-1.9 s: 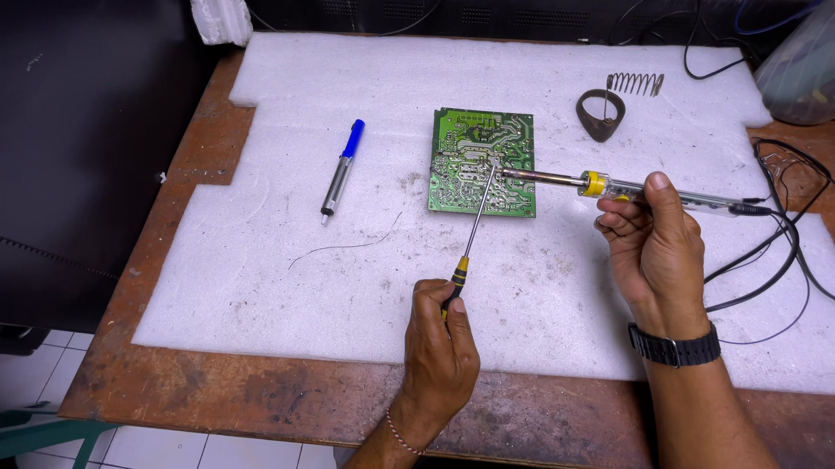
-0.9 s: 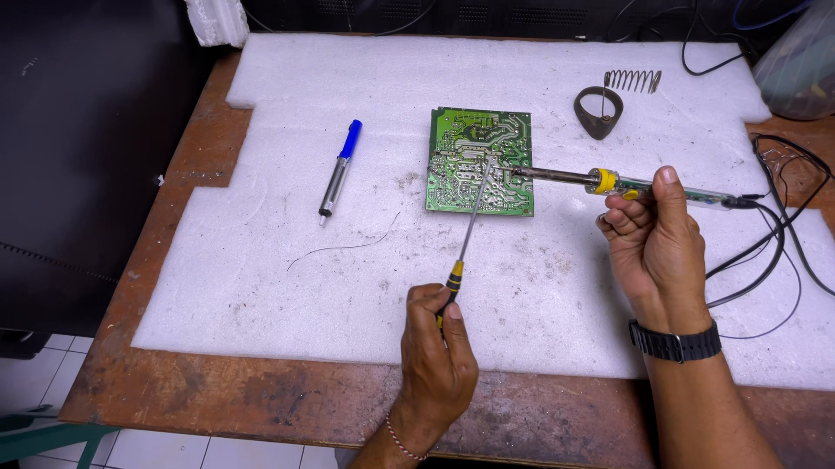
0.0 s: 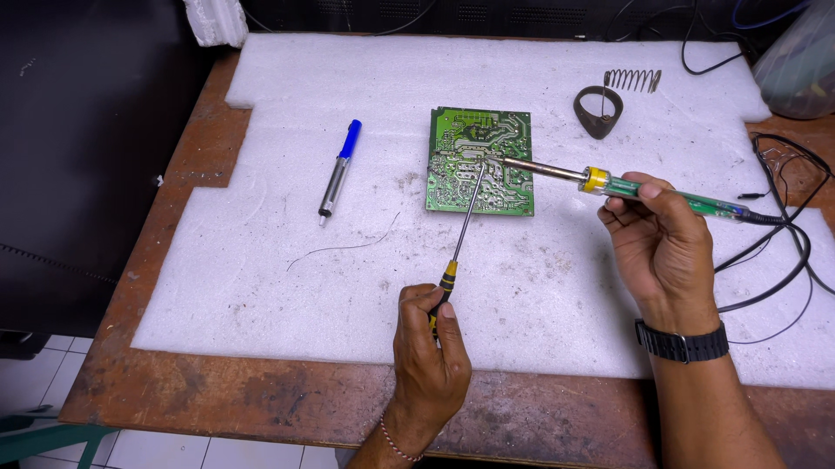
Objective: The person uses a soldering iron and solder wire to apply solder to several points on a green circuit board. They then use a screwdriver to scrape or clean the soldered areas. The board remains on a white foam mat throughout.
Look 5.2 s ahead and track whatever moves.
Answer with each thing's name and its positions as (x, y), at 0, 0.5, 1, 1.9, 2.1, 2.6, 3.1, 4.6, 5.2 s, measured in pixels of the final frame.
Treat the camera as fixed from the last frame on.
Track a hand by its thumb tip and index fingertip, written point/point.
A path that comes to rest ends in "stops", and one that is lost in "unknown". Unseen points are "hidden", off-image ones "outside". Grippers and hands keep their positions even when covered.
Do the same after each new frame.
soldering iron with green and yellow handle: (624, 189) (621, 190) (624, 190) (612, 189) (609, 189) (610, 190) (612, 192) (616, 196) (671, 168)
black and yellow screwdriver: (451, 267) (449, 266) (453, 270) (446, 267) (439, 265) (441, 267) (436, 266) (427, 263) (391, 252)
left hand: (443, 312)/(443, 297) (442, 307)/(441, 293) (444, 312)/(446, 300) (440, 312)/(437, 296) (433, 307)/(433, 295) (432, 308)/(432, 298) (426, 307)/(428, 298) (417, 304)/(418, 296) (390, 288)/(385, 274)
right hand: (643, 189)/(633, 181) (644, 198)/(645, 189) (648, 197)/(651, 187) (635, 206)/(641, 182) (634, 208)/(643, 184) (633, 211)/(648, 185) (634, 215)/(651, 187) (632, 219)/(655, 191) (694, 175)/(704, 162)

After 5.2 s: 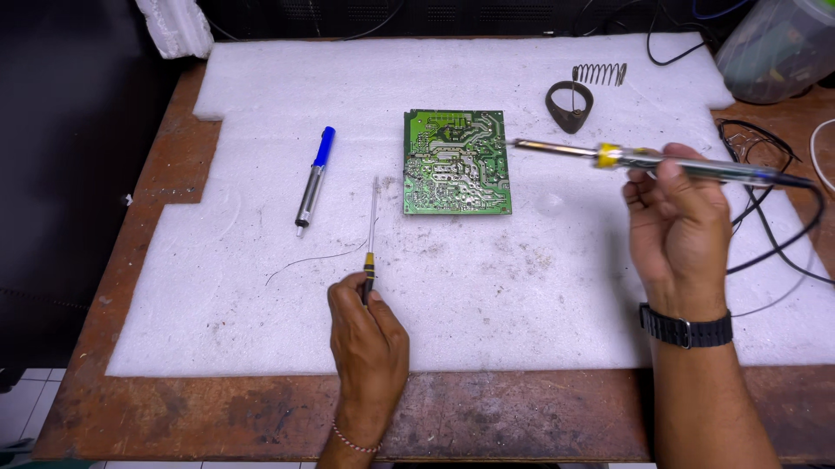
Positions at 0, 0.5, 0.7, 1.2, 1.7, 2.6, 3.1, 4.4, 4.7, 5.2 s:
soldering iron with green and yellow handle: (639, 159) (740, 127) (730, 124) (613, 167) (615, 169) (610, 172) (599, 175) stops
black and yellow screwdriver: (369, 259) (365, 206) (375, 189) (380, 151) stops
thin solder wire: (326, 257) (326, 257) (326, 257) (349, 247) (357, 249) (329, 189) (336, 196) (355, 202) stops
left hand: (371, 295)/(365, 281) (375, 252)/(372, 215) (383, 233)/(379, 196) (336, 251)/(335, 244) (335, 254)/(340, 257) (415, 180)/(415, 173) (420, 193)/(421, 190) (433, 214)/(426, 214) (430, 202)/(423, 206) (428, 203)/(421, 206)
right hand: (662, 165)/(670, 151) (796, 143)/(784, 137) (791, 130)/(763, 133) (661, 154)/(640, 164) (664, 159)/(644, 167) (653, 161)/(636, 165) (641, 164)/(624, 167) stops

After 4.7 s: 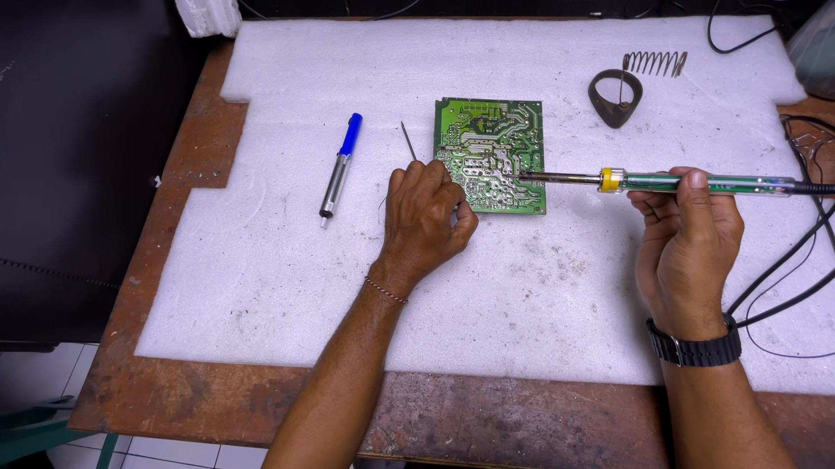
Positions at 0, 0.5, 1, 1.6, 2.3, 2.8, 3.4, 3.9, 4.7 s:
black and yellow screwdriver: (410, 146) (410, 146) (410, 146) (410, 146) (410, 146) (410, 146) (380, 148) (376, 161) (389, 144)
left hand: (460, 201)/(453, 205) (458, 202)/(451, 205) (453, 206)/(444, 210) (454, 204)/(449, 207) (461, 206)/(454, 208) (389, 187)/(385, 185) (378, 189)/(400, 163) (373, 196)/(375, 187) (405, 158)/(394, 127)

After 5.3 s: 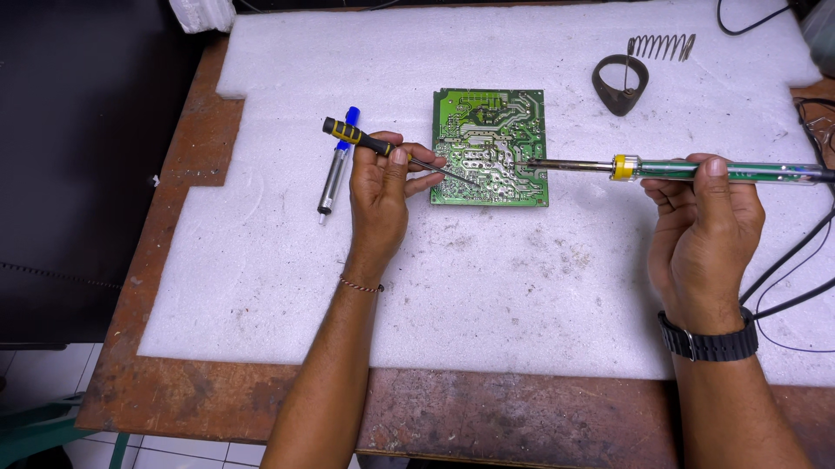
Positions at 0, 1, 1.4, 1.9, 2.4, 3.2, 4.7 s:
soldering iron with green and yellow handle: (663, 169) (662, 169) (661, 169) (663, 168) (661, 169) (658, 170) (809, 110)
black and yellow screwdriver: (390, 150) (401, 153) (403, 153) (413, 165) (424, 171) (436, 188) (416, 181)
left hand: (396, 151)/(401, 142) (413, 155)/(411, 145) (414, 156)/(414, 144) (436, 172)/(429, 159) (447, 180)/(454, 173) (452, 195)/(461, 186) (443, 186)/(449, 178)
right hand: (714, 160)/(692, 163) (714, 160)/(691, 162) (714, 161)/(691, 164) (715, 161)/(694, 162) (713, 161)/(694, 163) (709, 161)/(687, 163) outside

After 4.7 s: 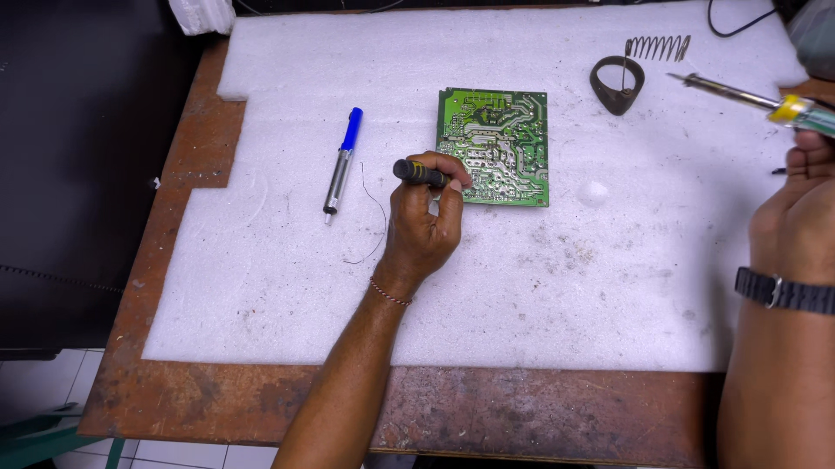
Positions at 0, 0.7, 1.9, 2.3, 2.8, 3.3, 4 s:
soldering iron with green and yellow handle: (799, 113) (774, 82) (716, 76) (704, 95) stops
black and yellow screwdriver: (431, 177) (402, 171) (395, 167) (393, 164) (396, 156) (510, 196) (576, 211)
left hand: (453, 183)/(459, 175) (426, 176)/(431, 166) (424, 169)/(428, 161) (422, 165)/(422, 157) (428, 163)/(415, 135) (523, 210)/(517, 172) (434, 205)/(428, 175)
right hand: outside/(828, 130) outside/(824, 82) (761, 64)/(741, 77) (743, 79)/(699, 88) (693, 118)/(692, 133) (500, 204)/(505, 209) (517, 199)/(519, 189)

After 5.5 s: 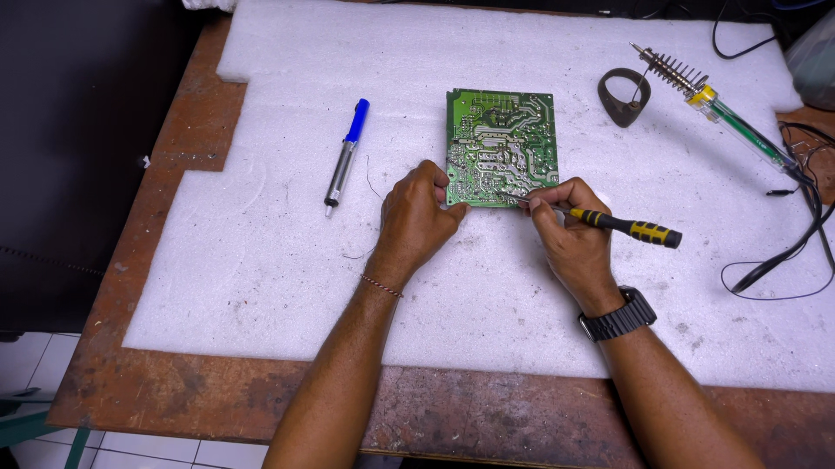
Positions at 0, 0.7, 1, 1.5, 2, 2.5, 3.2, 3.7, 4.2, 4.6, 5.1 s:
black and yellow screwdriver: (590, 218) (595, 195) (592, 195) (592, 194) (593, 198) (591, 200) (590, 204) (590, 202) (590, 202) (579, 205) (563, 211)
right hand: (535, 199)/(538, 201) (549, 182)/(545, 197) (546, 184)/(541, 196) (537, 185)/(535, 196) (539, 188)/(537, 198) (538, 188)/(535, 199) (536, 193)/(532, 202) (537, 191)/(536, 203) (538, 191)/(537, 201) (532, 189)/(529, 199) (518, 190)/(516, 198)

